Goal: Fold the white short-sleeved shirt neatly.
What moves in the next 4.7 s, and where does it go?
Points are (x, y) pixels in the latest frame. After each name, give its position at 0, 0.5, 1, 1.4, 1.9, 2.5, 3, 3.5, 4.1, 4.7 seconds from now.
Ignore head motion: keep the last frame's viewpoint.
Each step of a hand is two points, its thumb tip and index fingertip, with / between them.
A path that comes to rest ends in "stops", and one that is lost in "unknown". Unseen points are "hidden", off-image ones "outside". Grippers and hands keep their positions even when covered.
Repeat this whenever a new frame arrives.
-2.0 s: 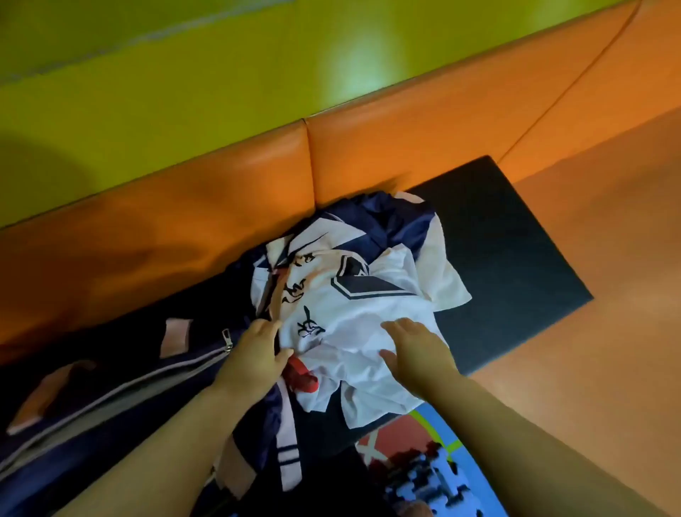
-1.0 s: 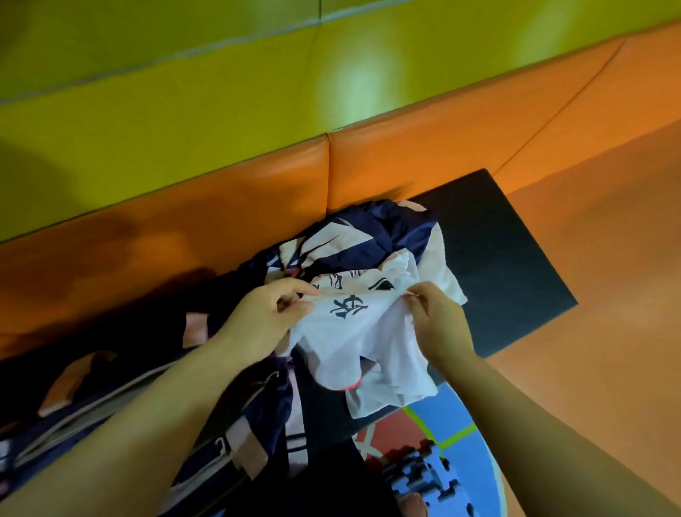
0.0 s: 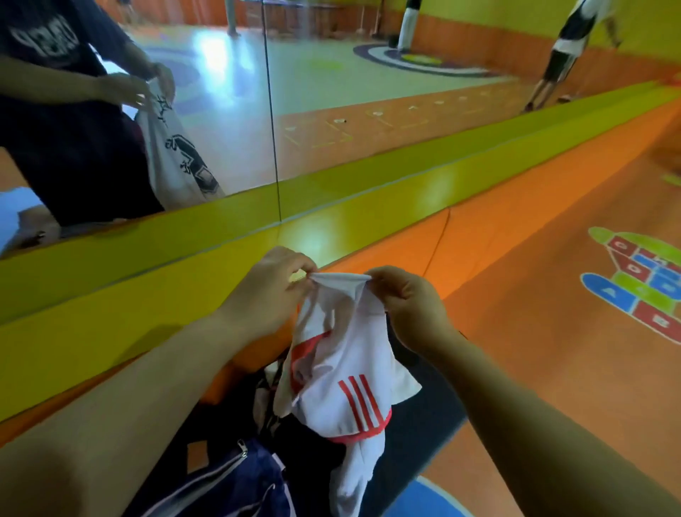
white short-sleeved shirt with red trim: (340, 373) (331, 363) (332, 373) (303, 404) (307, 378) (314, 364) (323, 345) (315, 338) (279, 298) (292, 373)
left hand: (308, 279)/(315, 273) (324, 311)/(324, 241) (303, 237)/(279, 263) (338, 246)/(324, 246) (239, 276)/(264, 251) (258, 261)/(246, 238) (227, 201)/(233, 212) (144, 147)/(191, 172) outside outside
right hand: (372, 283)/(357, 283) (403, 228)/(391, 236) (399, 255)/(391, 247) (306, 295)/(314, 289) (383, 209)/(385, 218) (389, 228)/(383, 226) (422, 173)/(430, 193) (449, 158)/(444, 171) outside/(582, 11) (636, 47)/(635, 71)

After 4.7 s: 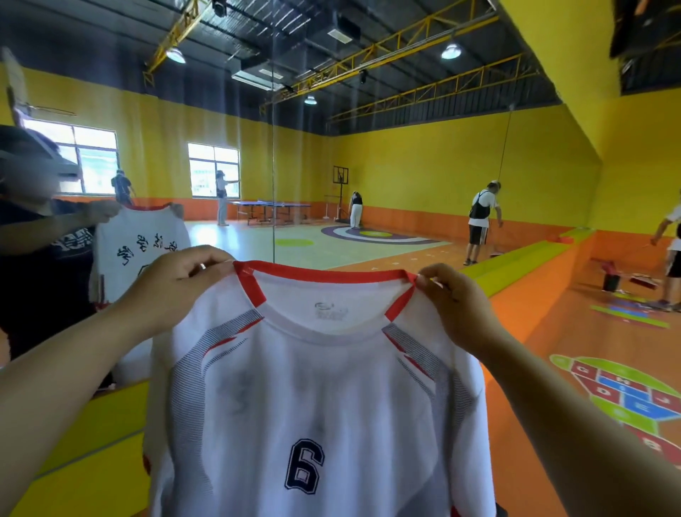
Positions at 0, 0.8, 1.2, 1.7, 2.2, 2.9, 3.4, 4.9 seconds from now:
white short-sleeved shirt with red trim: (319, 410) (375, 388) (371, 381) (377, 371) (379, 375) (361, 396) (347, 416) (334, 375)
left hand: (232, 262)/(244, 263) (295, 246)/(319, 240) (288, 264)/(299, 264) (284, 257)/(302, 247) (347, 274)/(355, 269) (333, 304)/(344, 318) (302, 339)/(323, 327) (293, 256)/(303, 262)
right hand: (417, 277)/(416, 284) (445, 250)/(432, 247) (436, 266)/(428, 267) (465, 263)/(451, 253) (379, 278)/(371, 277) (337, 318)/(342, 321) (326, 346)/(332, 340) (381, 325)/(392, 323)

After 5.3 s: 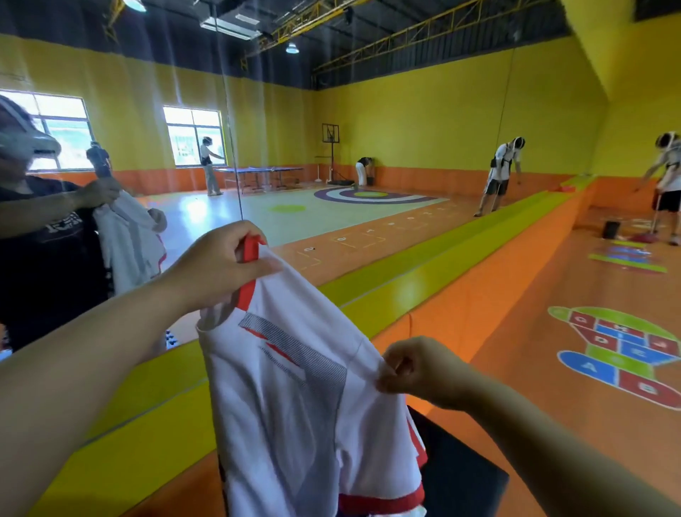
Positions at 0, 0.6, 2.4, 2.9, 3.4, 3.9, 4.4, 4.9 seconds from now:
white short-sleeved shirt with red trim: (303, 410) (343, 408) (416, 409) (377, 488) (362, 512) outside stops
left hand: (282, 262)/(267, 248) (261, 274)/(252, 267) unknown
right hand: (377, 384)/(387, 379) (451, 340)/(437, 343) (488, 421)/(480, 421) outside outside outside outside outside

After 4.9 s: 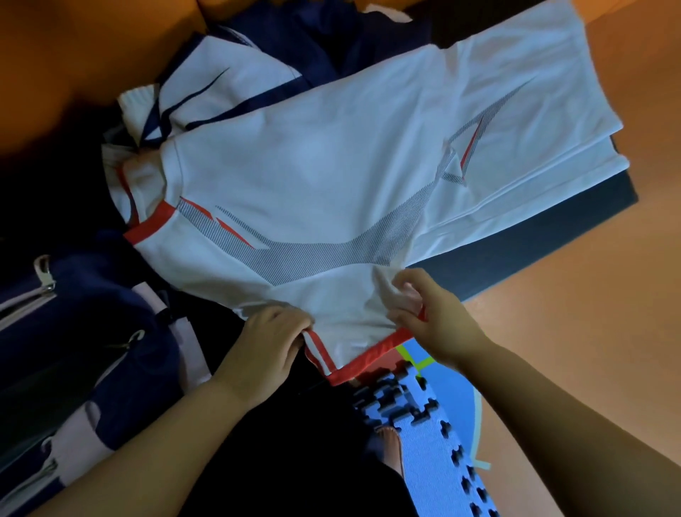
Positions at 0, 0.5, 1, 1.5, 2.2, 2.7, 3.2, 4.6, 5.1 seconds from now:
white short-sleeved shirt with red trim: (356, 187) (361, 181) (361, 168) (366, 159) (372, 158) (361, 165) (359, 175) (360, 259) (405, 252)
left hand: (296, 339)/(313, 326) (290, 313)/(297, 302) (291, 269)/(272, 282) (263, 237)/(271, 248) (201, 237)/(204, 255) (175, 177)/(150, 142) (163, 177)/(128, 184) unknown
right hand: (389, 313)/(392, 287) (388, 294)/(381, 282) (368, 251)/(369, 249) (373, 212)/(366, 232) (367, 252)/(376, 266) (283, 294)/(302, 311) (273, 307)/(275, 318) outside/(333, 472) (401, 441)/(390, 390)

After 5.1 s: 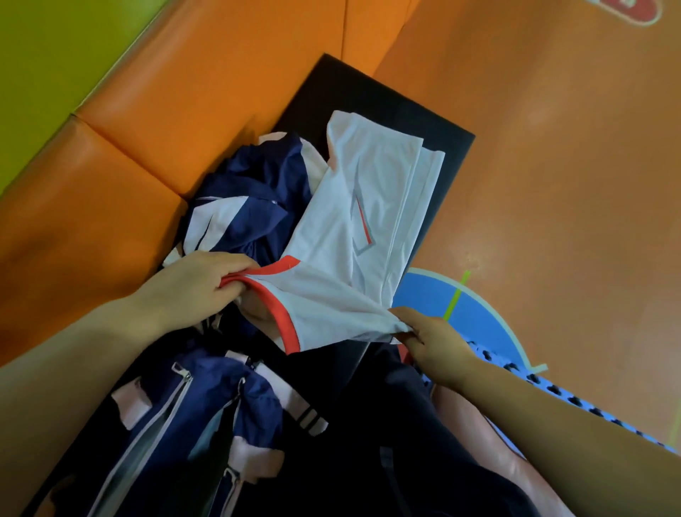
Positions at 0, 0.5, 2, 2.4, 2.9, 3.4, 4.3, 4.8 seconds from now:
white short-sleeved shirt with red trim: (346, 245) (367, 197) (374, 194) (379, 195) (394, 197) (440, 205) (474, 194) outside
right hand: (398, 330)/(380, 312) (423, 201)/(413, 193) (385, 270)/(390, 271) (410, 264)/(406, 252) (444, 239)/(453, 233) (533, 194)/(541, 186) (598, 156)/(586, 155) (591, 35)/(604, 28)

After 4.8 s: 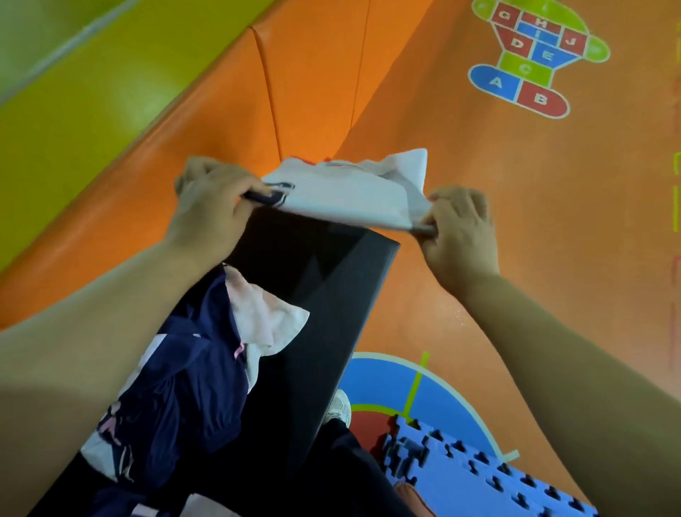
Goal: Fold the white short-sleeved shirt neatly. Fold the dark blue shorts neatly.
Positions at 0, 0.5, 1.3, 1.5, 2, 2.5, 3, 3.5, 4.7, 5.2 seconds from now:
white short-sleeved shirt with red trim: (346, 192) (323, 306) (336, 291) (333, 293) (333, 282) (334, 265) (337, 275) stops
dark blue shorts with white panels: (186, 384) (186, 384) (186, 384) (186, 384) (186, 384) (186, 384) (186, 384) (186, 384) (126, 457) outside
left hand: (251, 196)/(263, 190) (250, 323)/(261, 329) (298, 296)/(303, 288) (303, 335)/(307, 313) (292, 303)/(310, 290) (289, 287)/(307, 274) (259, 385)/(256, 375) (177, 472)/(166, 424) unknown
right hand: (423, 226)/(431, 221) (356, 356)/(369, 350) (372, 313)/(372, 295) (352, 349)/(345, 318) (349, 330)/(344, 300) (349, 309)/(345, 279) (308, 343)/(307, 335) (237, 400)/(223, 368) (198, 427)/(180, 440) outside

